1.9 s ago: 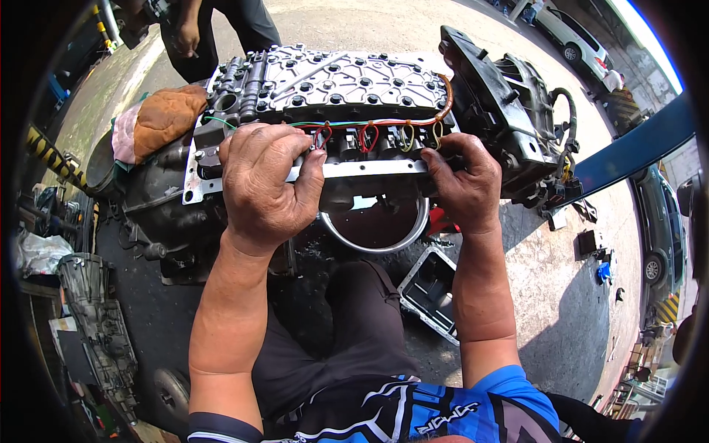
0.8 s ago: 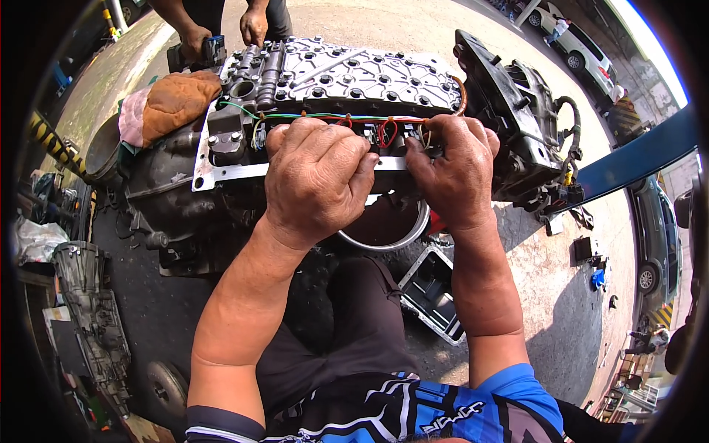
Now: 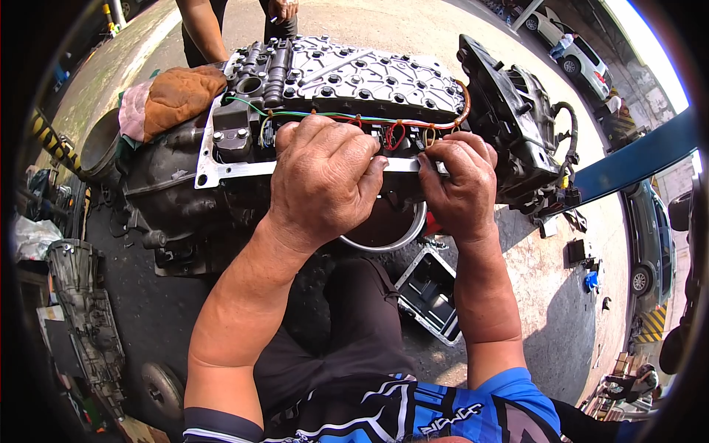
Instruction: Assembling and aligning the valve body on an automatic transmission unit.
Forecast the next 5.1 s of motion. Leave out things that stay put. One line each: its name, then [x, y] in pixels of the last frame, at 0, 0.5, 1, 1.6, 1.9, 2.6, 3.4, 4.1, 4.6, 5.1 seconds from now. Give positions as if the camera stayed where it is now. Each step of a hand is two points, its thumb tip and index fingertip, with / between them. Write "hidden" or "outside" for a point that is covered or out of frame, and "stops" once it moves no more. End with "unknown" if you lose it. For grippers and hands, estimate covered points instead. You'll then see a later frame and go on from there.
left hand: [377, 161]/[372, 153] [376, 145]/[382, 124] [372, 143]/[382, 119] [371, 129]/[383, 115] [366, 129]/[381, 116] [340, 129]/[357, 110] [338, 132]/[355, 115] stops
right hand: [423, 159]/[429, 154] [421, 163]/[426, 154] [419, 157]/[428, 153] [418, 156]/[428, 156] [418, 154]/[428, 156] [401, 158]/[406, 139] [389, 156]/[400, 153] [389, 155]/[395, 145] [389, 156]/[394, 149] [398, 153]/[411, 145]

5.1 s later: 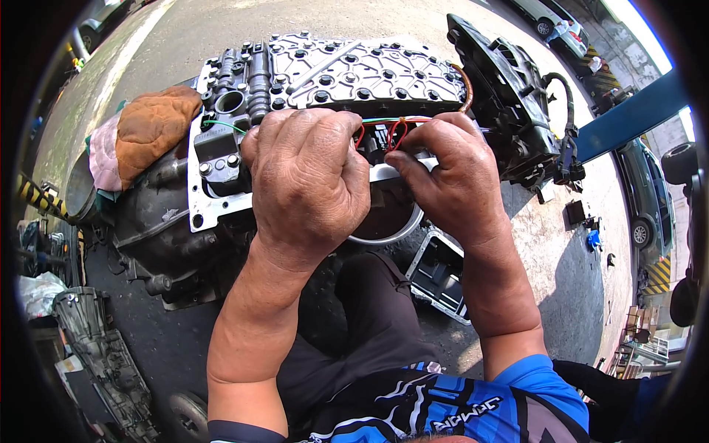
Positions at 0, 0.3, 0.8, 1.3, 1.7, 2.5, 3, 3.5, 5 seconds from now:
right hand: [404, 153]/[418, 144] [455, 149]/[472, 137] [454, 150]/[464, 144] [466, 153]/[462, 139] [463, 155]/[461, 144] [460, 148]/[463, 144] [456, 145]/[461, 138] [452, 148]/[461, 148] [443, 153]/[460, 155]

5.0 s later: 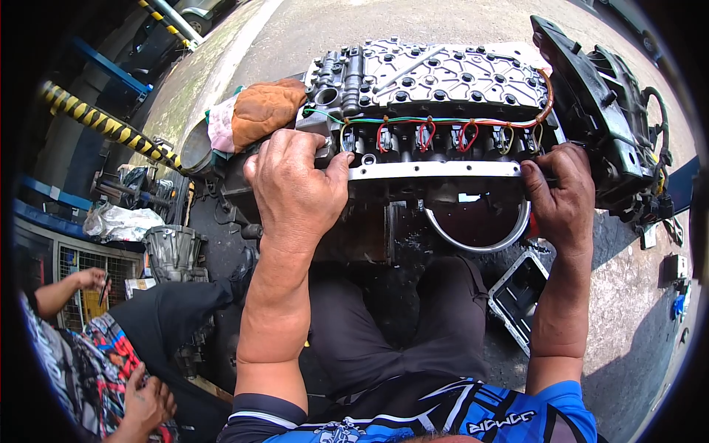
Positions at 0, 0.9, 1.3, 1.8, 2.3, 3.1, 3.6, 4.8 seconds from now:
left hand: [342, 157]/[320, 143] [373, 151]/[354, 131] [379, 152]/[366, 146] [382, 153]/[374, 151] [391, 153]/[380, 144] [416, 150]/[409, 157] [415, 149]/[409, 155] [444, 180]/[435, 162]
right hand: [526, 162]/[545, 167] [518, 164]/[540, 165] [520, 167]/[541, 168] [522, 170]/[541, 167] [518, 167]/[539, 168] [517, 168]/[539, 169] [517, 167]/[538, 169] [468, 153]/[489, 158]

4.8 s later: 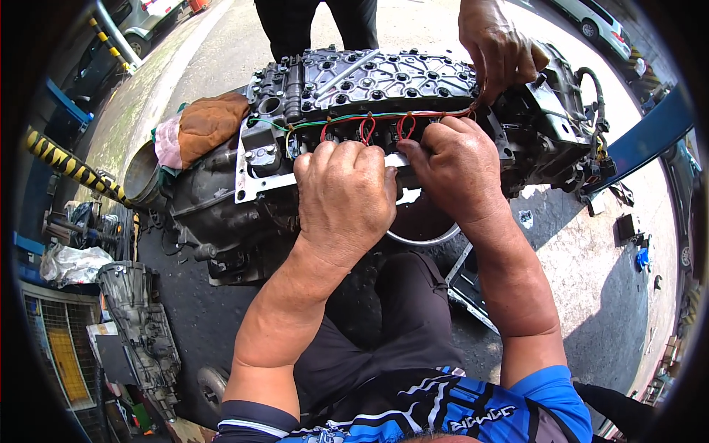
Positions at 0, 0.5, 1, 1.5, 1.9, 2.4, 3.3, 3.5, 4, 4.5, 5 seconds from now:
rectangular metal transmission oil pan: [472, 286] [472, 286] [472, 286] [472, 286] [472, 286] [472, 286] [472, 286] [472, 286] [497, 279] [487, 286] [487, 285]
left hand: [387, 174]/[377, 158] [386, 173]/[374, 159] [381, 169]/[371, 162] [383, 174]/[372, 164] [384, 174]/[372, 165] [385, 174]/[373, 161] [382, 172]/[369, 161] [380, 174]/[367, 164] [374, 159]/[357, 149] [376, 178]/[364, 163] [295, 173]/[282, 163]
right hand: [407, 146]/[428, 149] [407, 147]/[429, 150] [443, 145]/[461, 147] [441, 145]/[460, 151] [441, 143]/[455, 147] [440, 141]/[452, 144] [463, 137]/[477, 145] [461, 140]/[473, 149] [518, 254]/[522, 254] [453, 311]/[460, 300] [447, 304]/[454, 303]

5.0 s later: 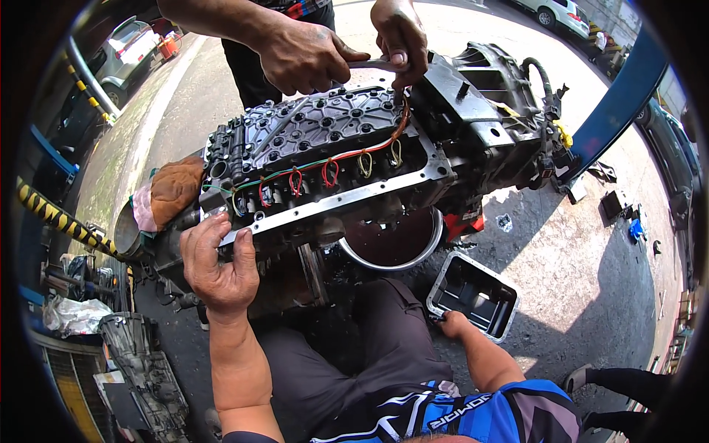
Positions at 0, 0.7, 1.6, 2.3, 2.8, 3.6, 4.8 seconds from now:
rectangular metal transmission oil pan: [473, 297] [474, 296] [460, 305] stops
left hand: [244, 228]/[229, 223] [170, 226]/[159, 222] [147, 218]/[127, 222] [150, 215]/[138, 215] stops
right hand: [435, 322]/[442, 319] [438, 323]/[447, 316] [488, 196]/[501, 177] [466, 140]/[488, 111] [466, 141]/[486, 113] [474, 136]/[484, 116] [474, 138]/[485, 114]

